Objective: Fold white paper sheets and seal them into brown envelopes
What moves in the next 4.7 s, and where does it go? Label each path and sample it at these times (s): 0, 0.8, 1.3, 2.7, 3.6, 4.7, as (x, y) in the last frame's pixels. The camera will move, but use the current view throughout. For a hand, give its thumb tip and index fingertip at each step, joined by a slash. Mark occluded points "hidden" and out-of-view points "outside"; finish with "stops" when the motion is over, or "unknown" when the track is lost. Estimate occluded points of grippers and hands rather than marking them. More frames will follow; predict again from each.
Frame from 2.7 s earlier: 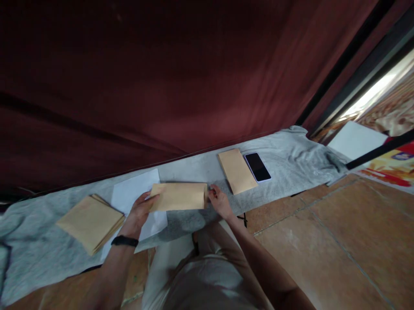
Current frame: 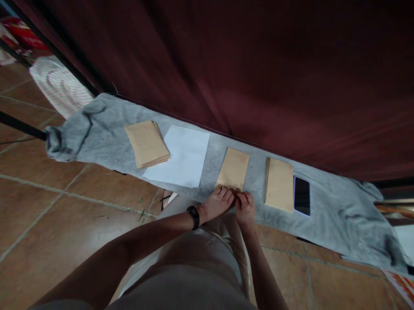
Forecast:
left hand: (228, 200)/(230, 197) (224, 202)/(232, 194) (225, 213)/(231, 198) (218, 203)/(229, 192) (245, 174)/(248, 163) (216, 193)/(221, 182)
right hand: (239, 199)/(235, 194) (238, 197)/(235, 196) (237, 196)/(235, 193) (220, 201)/(228, 189) (222, 202)/(228, 188) (226, 204)/(233, 191)

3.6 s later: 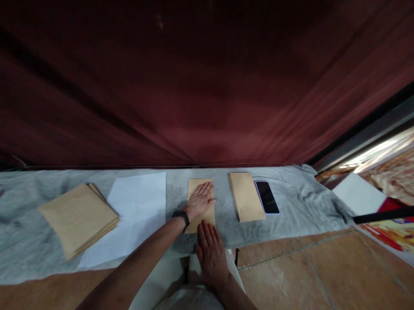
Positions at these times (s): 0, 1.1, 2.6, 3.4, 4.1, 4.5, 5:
left hand: (214, 201)/(213, 188) (189, 239)/(191, 223) (190, 226)/(189, 211) (202, 246)/(201, 225) (205, 205)/(202, 192) (216, 203)/(213, 191) (216, 215)/(213, 200)
right hand: (198, 247)/(199, 228) (203, 247)/(205, 228) (209, 237)/(203, 234) (207, 245)/(204, 228) stops

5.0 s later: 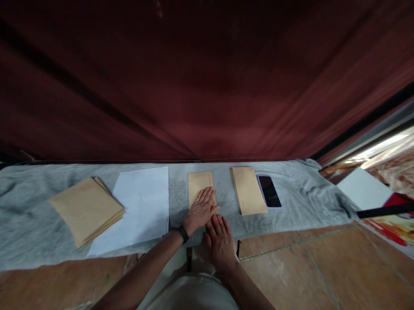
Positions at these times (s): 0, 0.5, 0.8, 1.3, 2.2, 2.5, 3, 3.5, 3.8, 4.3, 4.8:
brown envelope: (202, 195) (201, 196) (202, 197) (202, 197) (189, 194) (194, 201) (199, 203) (200, 202) (201, 200) stops
left hand: (217, 208)/(215, 193) (210, 235)/(208, 214) (204, 248)/(202, 224) (200, 241)/(197, 224) (190, 213)/(190, 213) (198, 223)/(196, 221) (195, 224)/(190, 226) (197, 226)/(193, 227) (199, 224)/(195, 227) (192, 236)/(195, 228) (199, 247)/(200, 228)
right hand: (208, 234)/(206, 220) (209, 235)/(207, 219) (205, 237)/(202, 222) (217, 225)/(216, 213) (209, 215)/(209, 206) (205, 223)/(207, 215) (211, 223)/(210, 215) (217, 222)/(217, 214) (212, 234)/(207, 220) (207, 241)/(202, 226) (212, 240)/(207, 225)

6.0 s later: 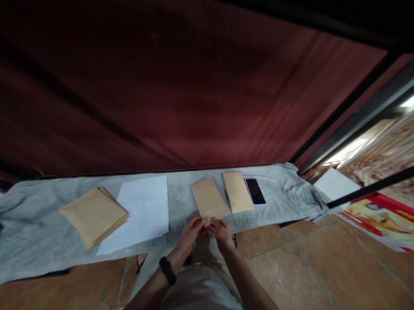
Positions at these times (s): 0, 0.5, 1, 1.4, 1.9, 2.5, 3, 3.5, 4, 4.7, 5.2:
brown envelope: (210, 200) (205, 202) (236, 187) (238, 190) stops
white paper sheet: (142, 212) (142, 212) (142, 212) (142, 212) (142, 212) (142, 212) (142, 212) (142, 212) (142, 210) (141, 210) (191, 211)
left hand: (206, 220)/(203, 220) (203, 222)/(198, 224) (234, 205)/(229, 205) (236, 206)/(231, 205) (235, 208)/(231, 205) (195, 221)/(193, 210) (158, 238)/(152, 226) (155, 240)/(154, 226) (155, 238)/(154, 226) (156, 233)/(161, 229) (214, 239)/(215, 233)
right hand: (213, 216)/(212, 225) (216, 216)/(219, 221) (249, 203)/(249, 205) (250, 204)/(252, 205) (251, 203)/(254, 205) (246, 217)/(247, 216) (205, 221)/(202, 219) stops

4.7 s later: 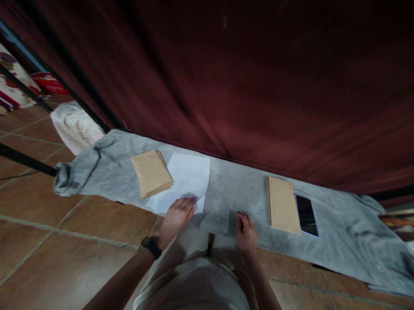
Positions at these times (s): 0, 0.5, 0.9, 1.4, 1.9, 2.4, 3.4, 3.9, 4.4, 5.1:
white paper sheet: (186, 182) (230, 203) (236, 202) (233, 197) (235, 198) stops
left hand: (193, 208)/(197, 206) (247, 244)/(248, 237) (210, 211)/(215, 203) (201, 209)/(207, 204) (212, 206)/(216, 196) (229, 200)/(235, 189) (214, 215)/(229, 211) (220, 223)/(226, 215) (232, 210)/(235, 198) (210, 219)/(220, 217)

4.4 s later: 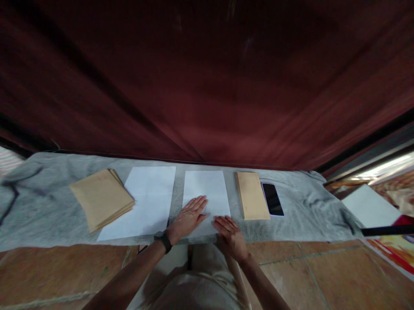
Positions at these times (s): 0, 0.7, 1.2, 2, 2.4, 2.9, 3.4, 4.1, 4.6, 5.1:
white paper sheet: (205, 200) (206, 202) (205, 196) (216, 184) (201, 203) (203, 203) (203, 200) (203, 200) (203, 194) (203, 193)
left hand: (206, 216)/(208, 202) (184, 233)/(194, 228) (182, 216)/(182, 221) (189, 197)/(190, 194) (187, 208)/(183, 211) (187, 208)/(184, 210) (213, 211)/(216, 199) (186, 237)/(192, 216) (183, 215)/(183, 216) (185, 202)/(182, 205)
right hand: (220, 234)/(211, 224) (223, 234)/(215, 228) (229, 220)/(228, 219) (253, 160)/(253, 163) (228, 199)/(223, 189) (225, 229)/(218, 217) (222, 232)/(214, 216) (225, 231)/(216, 222) (225, 216)/(222, 215) (223, 204)/(223, 208)

